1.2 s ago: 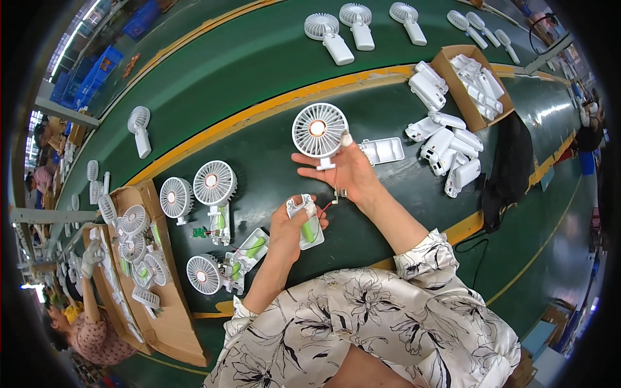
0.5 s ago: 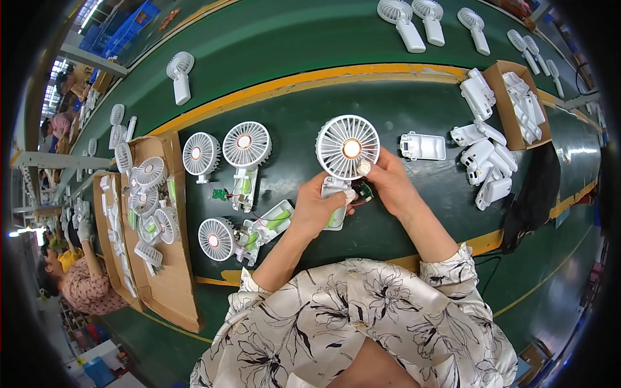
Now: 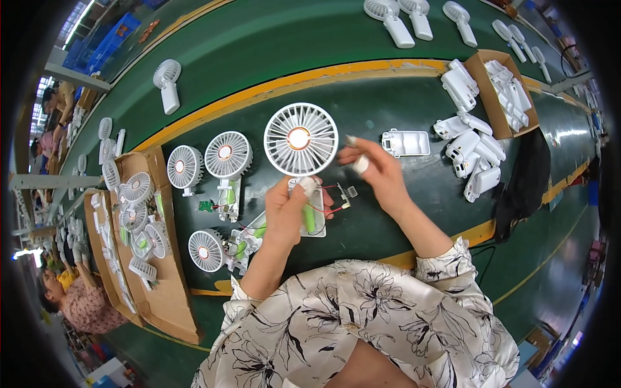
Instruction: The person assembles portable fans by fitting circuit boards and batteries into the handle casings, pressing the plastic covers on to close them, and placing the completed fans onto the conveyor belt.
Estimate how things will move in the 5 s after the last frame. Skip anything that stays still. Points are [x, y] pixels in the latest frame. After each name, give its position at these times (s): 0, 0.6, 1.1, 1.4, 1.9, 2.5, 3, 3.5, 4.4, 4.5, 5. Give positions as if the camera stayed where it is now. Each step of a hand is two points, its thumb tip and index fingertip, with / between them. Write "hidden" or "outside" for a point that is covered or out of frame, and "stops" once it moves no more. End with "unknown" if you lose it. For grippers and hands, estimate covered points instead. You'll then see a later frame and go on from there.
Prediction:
white round fan head: [301, 139] [333, 149] [316, 138] [320, 145] [321, 147] [322, 146] [322, 149] [324, 152] [306, 145] [307, 145] [311, 148]
white handle casing with green battery: [310, 210] [326, 216] [331, 204] [336, 210] [336, 211] [340, 212] [340, 211] [341, 213] [335, 201] stops
left hand: [309, 183]/[318, 181] [328, 188]/[339, 189] [315, 174]/[333, 170] [318, 177]/[334, 175] [317, 178]/[332, 175] [322, 177]/[337, 177] [331, 188]/[339, 185] [334, 192]/[339, 189] [325, 184]/[329, 176] stops
right hand: [353, 165]/[349, 145] [339, 192]/[336, 188] [345, 201]/[346, 199] [348, 199]/[345, 193] [354, 186]/[347, 181] [357, 187]/[346, 178] [353, 200]/[347, 188] [350, 199]/[350, 191] [364, 190]/[352, 168] [363, 192]/[350, 170] [359, 202]/[343, 186]

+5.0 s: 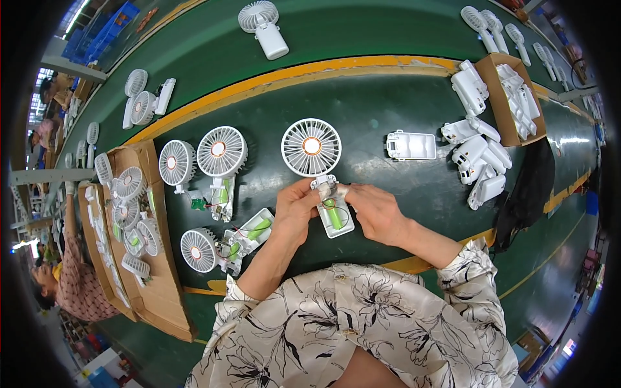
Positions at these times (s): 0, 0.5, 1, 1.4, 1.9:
white plastic handle cover: [411, 146] [411, 146] [399, 150] [386, 162] [366, 225]
right hand: [360, 205]/[344, 189] [351, 212]/[329, 198] [409, 166]/[407, 138] [398, 186]/[401, 156] [370, 249]/[381, 211]

